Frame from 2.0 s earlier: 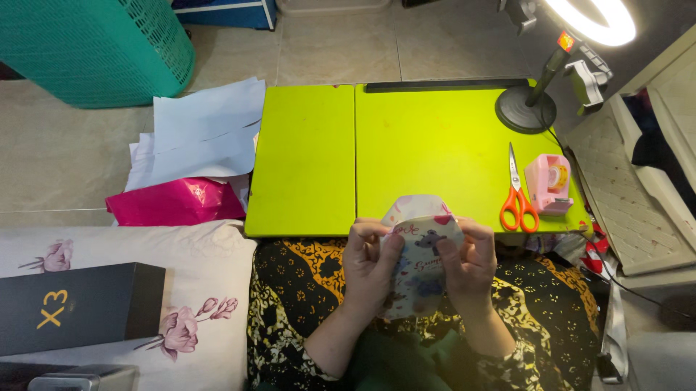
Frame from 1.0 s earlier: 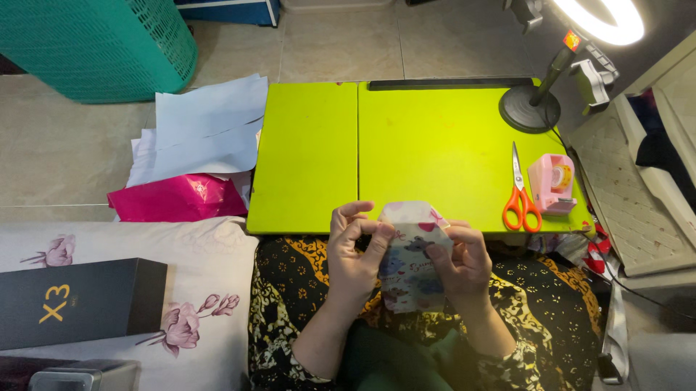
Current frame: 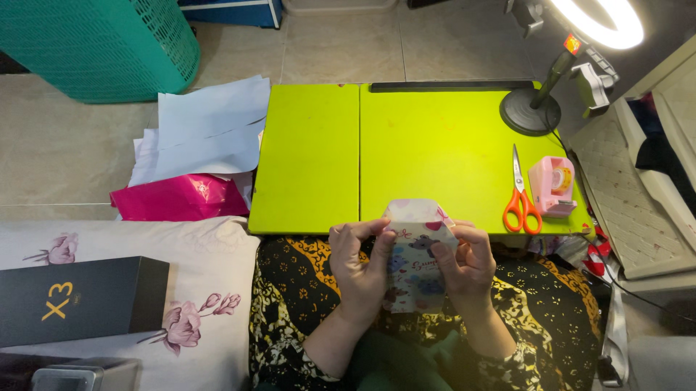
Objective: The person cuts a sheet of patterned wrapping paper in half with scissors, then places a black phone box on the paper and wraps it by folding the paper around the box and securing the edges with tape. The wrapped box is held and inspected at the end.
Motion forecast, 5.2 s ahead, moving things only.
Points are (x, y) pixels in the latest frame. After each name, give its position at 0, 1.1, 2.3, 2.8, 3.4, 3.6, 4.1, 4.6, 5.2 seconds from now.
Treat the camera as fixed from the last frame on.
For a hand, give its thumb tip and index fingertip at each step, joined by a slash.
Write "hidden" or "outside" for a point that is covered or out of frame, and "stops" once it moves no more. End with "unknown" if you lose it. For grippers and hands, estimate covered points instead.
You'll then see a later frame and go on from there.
box wrapped in patterned paper: (416, 260) (420, 261) (428, 262) (430, 263) (409, 258) (403, 262) (413, 267) (421, 271) (425, 280)
left hand: (392, 232)/(385, 227) (405, 231)/(404, 232) (398, 244)/(405, 243) (413, 251)/(406, 247) (390, 235)/(388, 244) (383, 230)/(381, 243) (387, 236)/(389, 251) (385, 250)/(396, 250) (383, 245)/(405, 224)
right hand: (437, 247)/(450, 232) (454, 230)/(459, 216) (466, 247)/(474, 231) (465, 253)/(475, 234) (429, 264)/(463, 233) (414, 275)/(438, 251) (427, 285)/(446, 258) (434, 289)/(452, 260) (441, 280)/(457, 255)

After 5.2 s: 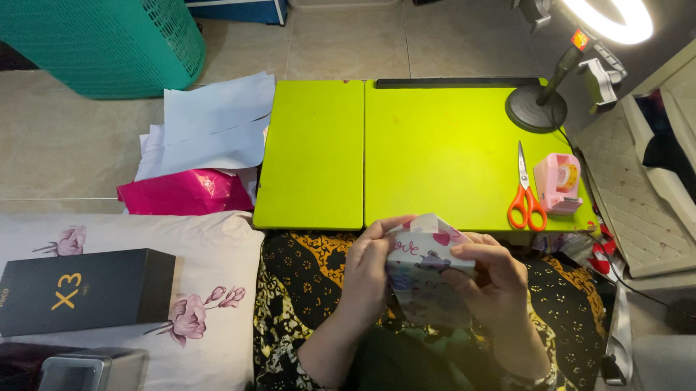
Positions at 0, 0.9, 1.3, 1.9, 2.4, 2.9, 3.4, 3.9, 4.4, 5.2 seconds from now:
box wrapped in patterned paper: (427, 274) (439, 273) (436, 276) (431, 279) (424, 290) (417, 285) (425, 285) (427, 285) (413, 273) (408, 278)
left hand: (386, 239)/(408, 219) (439, 277)/(395, 227) (440, 278)/(418, 250) (434, 270)/(413, 250) (423, 285)/(433, 254) (419, 273)/(422, 245) (417, 267)/(398, 242) (415, 266)/(394, 244) (409, 237)/(394, 220) (404, 252)/(420, 232)
right hand: (444, 274)/(460, 250) (467, 274)/(487, 250) (458, 281)/(476, 252) (457, 286)/(450, 248) (449, 286)/(441, 251) (441, 280)/(446, 250) (453, 277)/(465, 250) (457, 274)/(468, 250) (439, 241)/(444, 219) (426, 262)/(418, 235)

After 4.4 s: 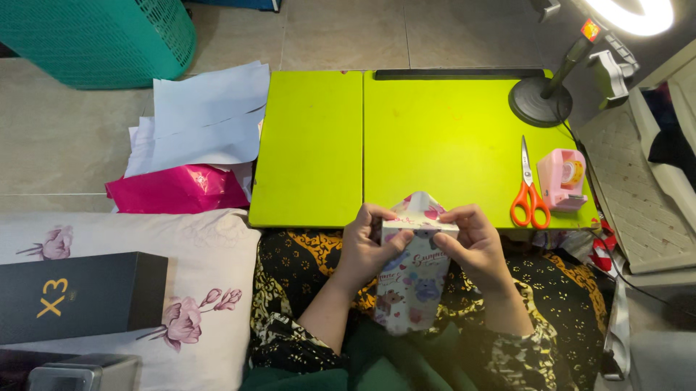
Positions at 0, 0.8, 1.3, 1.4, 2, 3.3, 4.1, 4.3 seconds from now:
box wrapped in patterned paper: (413, 272) (409, 277) (418, 268) (420, 268) (428, 268) (427, 284) stops
left hand: (409, 235)/(394, 218) (404, 251)/(421, 231) (416, 243)/(426, 223) (418, 242)/(426, 224) (427, 256)/(422, 226) (420, 277)/(425, 249) (420, 285)/(431, 273) (426, 287)/(432, 268)
right hand: (440, 239)/(445, 216) (426, 260)/(418, 232) (441, 252)/(438, 222) (443, 252)/(441, 223) (454, 261)/(452, 229) (453, 285)/(448, 257) (454, 291)/(454, 274) (453, 285)/(454, 270)

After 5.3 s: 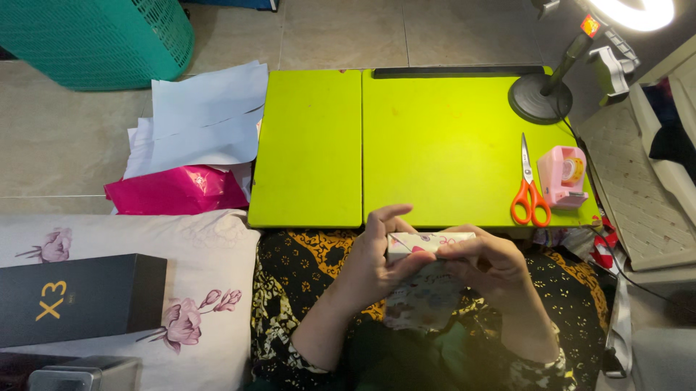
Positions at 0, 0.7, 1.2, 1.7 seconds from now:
left hand: (430, 259)/(404, 207) (424, 270)/(403, 210) (429, 272)/(405, 211) (419, 246)/(404, 193)
right hand: (447, 269)/(444, 253) (442, 263)/(462, 220) (447, 263)/(464, 216) (449, 232)/(459, 198)

